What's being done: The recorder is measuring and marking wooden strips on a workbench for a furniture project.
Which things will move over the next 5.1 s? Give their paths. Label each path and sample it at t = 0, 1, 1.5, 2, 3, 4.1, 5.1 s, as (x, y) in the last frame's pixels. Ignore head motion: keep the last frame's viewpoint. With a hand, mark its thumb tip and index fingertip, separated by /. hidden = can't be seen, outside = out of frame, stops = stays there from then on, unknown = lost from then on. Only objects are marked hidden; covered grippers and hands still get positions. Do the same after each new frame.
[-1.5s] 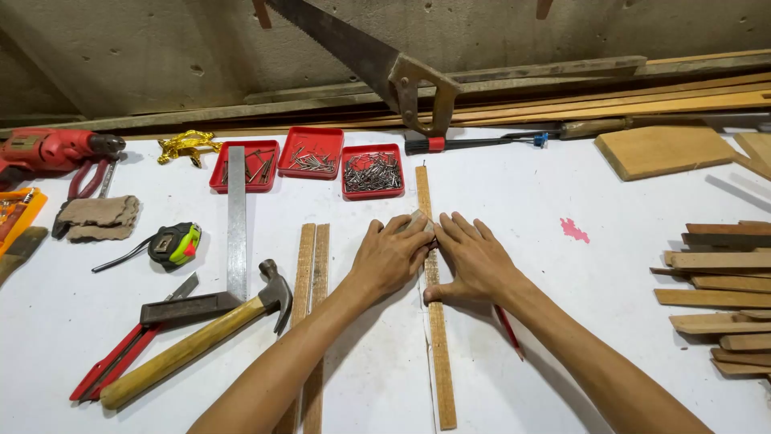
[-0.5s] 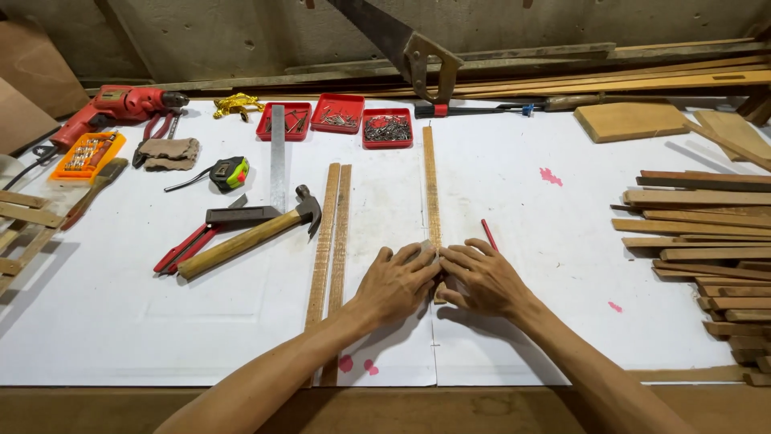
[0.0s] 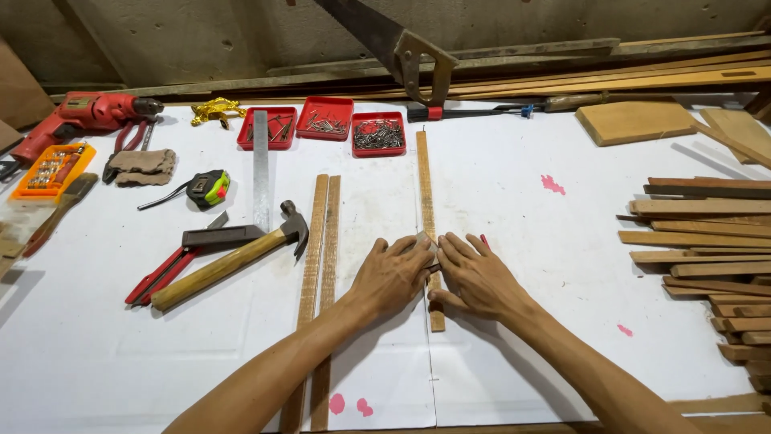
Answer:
folded sandpaper: (424, 244) (422, 187) (424, 219) (423, 179) (420, 172) (428, 289) (427, 276)
left hand: (425, 274)/(427, 257) (426, 214)/(426, 204) (429, 246)/(428, 238) (426, 205)/(425, 196) (421, 192)/(423, 177) (433, 321)/(442, 304) (428, 303)/(439, 287)
right hand: (429, 296)/(441, 247) (425, 256)/(435, 196) (425, 270)/(438, 234) (417, 243)/(434, 194) (422, 222)/(431, 179) (442, 339)/(439, 262) (437, 331)/(439, 249)

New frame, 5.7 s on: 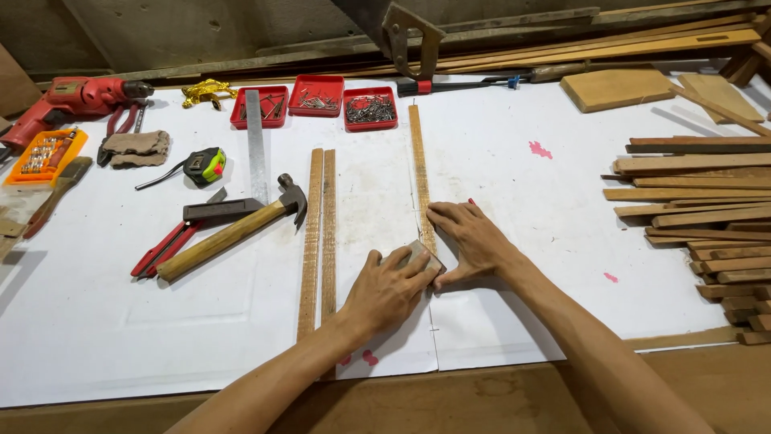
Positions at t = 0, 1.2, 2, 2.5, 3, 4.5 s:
folded sandpaper: (424, 258) (416, 200) (418, 221) (414, 194) (422, 233) (564, 220)
left hand: (423, 290)/(434, 271) (429, 221)/(428, 208) (426, 243)/(426, 226) (429, 213)/(430, 200) (429, 258)/(432, 241) (560, 250)/(563, 226)
right hand: (436, 294)/(432, 211) (424, 290)/(441, 195) (423, 289)/(438, 196) (426, 286)/(441, 192) (423, 291)/(440, 198) (583, 248)/(580, 238)

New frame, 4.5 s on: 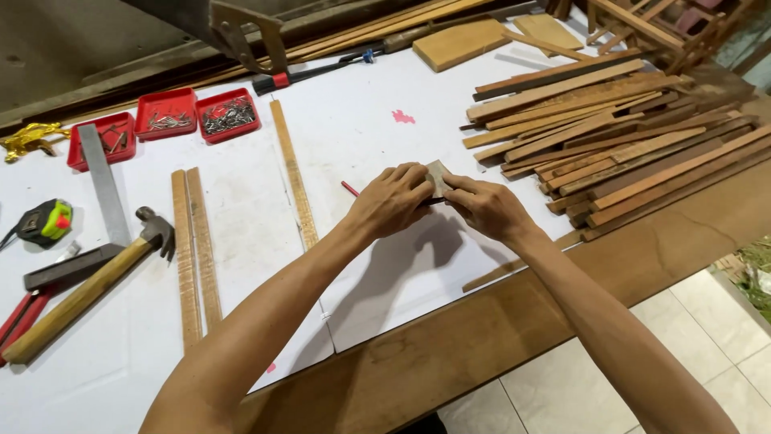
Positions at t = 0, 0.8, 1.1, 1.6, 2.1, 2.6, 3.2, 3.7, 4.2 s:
thin wooden strip: (296, 187) (296, 187) (296, 187) (296, 187) (294, 163) (291, 171) (273, 204) (279, 216) (295, 183)
folded sandpaper: (437, 181) (450, 197) stops
left hand: (431, 211)/(427, 188) (403, 227)/(409, 198) (334, 233)/(337, 198) (282, 166)/(274, 134) (291, 137)/(270, 136) (271, 134)/(273, 128) (250, 185)/(273, 169) (259, 213)/(272, 202) (270, 185)/(273, 181)
right hand: (452, 203)/(448, 195) (446, 225)/(449, 189) (382, 222)/(374, 184) (314, 171)/(303, 134) (304, 176)/(287, 112) (279, 174)/(271, 110) (255, 226)/(252, 133) (266, 216)/(254, 171) (304, 208)/(307, 163)

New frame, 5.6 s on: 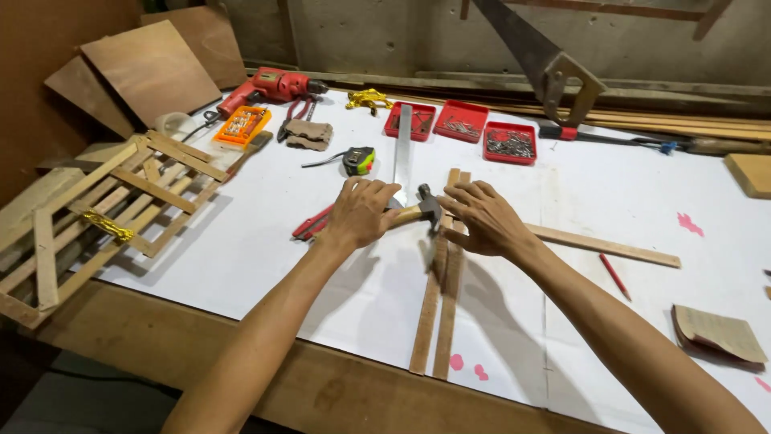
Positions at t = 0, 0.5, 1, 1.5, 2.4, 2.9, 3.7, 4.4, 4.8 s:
green and black tape measure: (359, 160) (359, 160) (364, 166) (357, 163) (442, 208) (505, 222) (504, 232) (498, 227) (495, 227)
left hand: (398, 214)/(397, 187) (347, 167)/(345, 140) (354, 164)/(342, 123) (347, 162)/(339, 129) (450, 222)/(444, 198) (536, 232)/(544, 218) (548, 245)/(536, 242) (541, 229)/(531, 230) (538, 231)/(523, 226)
right hand: (443, 235)/(440, 198) (376, 176)/(374, 143) (367, 155)/(362, 131) (359, 146)/(355, 131) (453, 214)/(455, 199) (595, 241)/(604, 243) (601, 239)/(597, 243) (621, 245)/(623, 248) (610, 247)/(614, 249)

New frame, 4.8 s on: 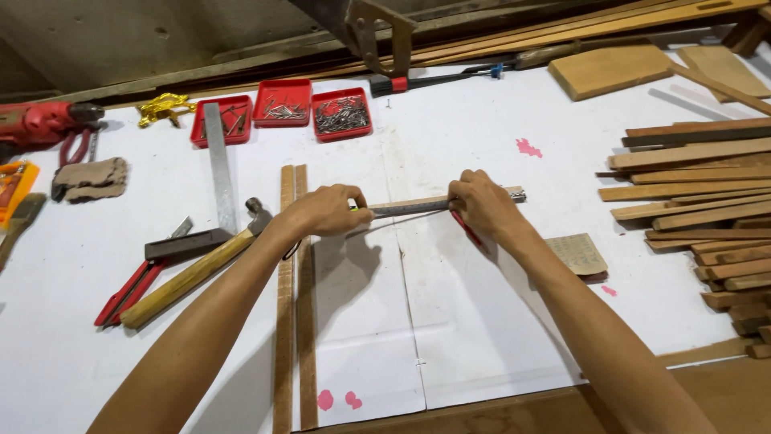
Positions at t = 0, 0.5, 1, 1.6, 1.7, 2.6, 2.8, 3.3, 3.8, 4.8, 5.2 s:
green and black tape measure: (352, 209) (346, 215) (350, 214) (348, 217) (350, 219) (340, 212) (340, 214) (342, 216) (345, 210) (343, 213) (341, 220)
red pencil: (466, 228) (466, 228) (460, 230) (430, 191) (427, 192) (427, 190) (424, 192) (423, 182) (424, 178) (404, 204) (404, 223)
left hand: (372, 218)/(361, 212) (355, 218)/(349, 220) (358, 215)/(342, 222) (345, 217)/(338, 221) (354, 219)/(341, 225) (353, 217)/(344, 218) (352, 215)/(344, 218) (353, 216)/(337, 229) (357, 210)/(337, 221) (358, 212)/(337, 220) (351, 223)/(343, 229)
right hand: (450, 205)/(455, 205) (454, 209)/(460, 203) (462, 249)/(482, 244) (427, 211)/(427, 214) (429, 208)/(426, 210) (434, 199)/(450, 205) (432, 202)/(449, 208) (424, 191)/(427, 191) (404, 185)/(405, 188) (395, 216)/(409, 214) (411, 212)/(422, 212)

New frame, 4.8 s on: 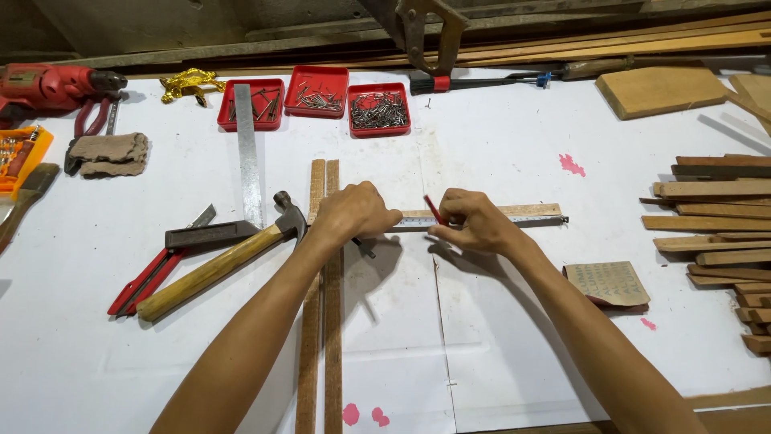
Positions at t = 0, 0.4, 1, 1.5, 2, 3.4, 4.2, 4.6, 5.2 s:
green and black tape measure: (377, 219) (374, 220) (402, 215) (401, 219) (356, 231) (160, 167) (161, 175) (151, 166) (151, 166)
red pencil: (435, 212) (433, 232) (433, 232) (433, 232) (433, 232) (433, 232) (433, 232) hidden hidden
left hand: (394, 221)/(370, 226) (386, 231)/(375, 237) (414, 254)/(419, 212) (414, 260)/(411, 225) (365, 276)/(353, 232) (133, 178)/(109, 157) (145, 192)/(133, 172) (192, 185)/(177, 159) (210, 149)/(202, 132)
right hand: (432, 227)/(446, 226) (450, 225)/(461, 225) (474, 229)/(487, 231) (460, 235)/(467, 227) (378, 271)/(363, 240) (147, 195)/(141, 151) (174, 203)/(160, 171) (209, 186)/(190, 152) (221, 176)/(208, 117)

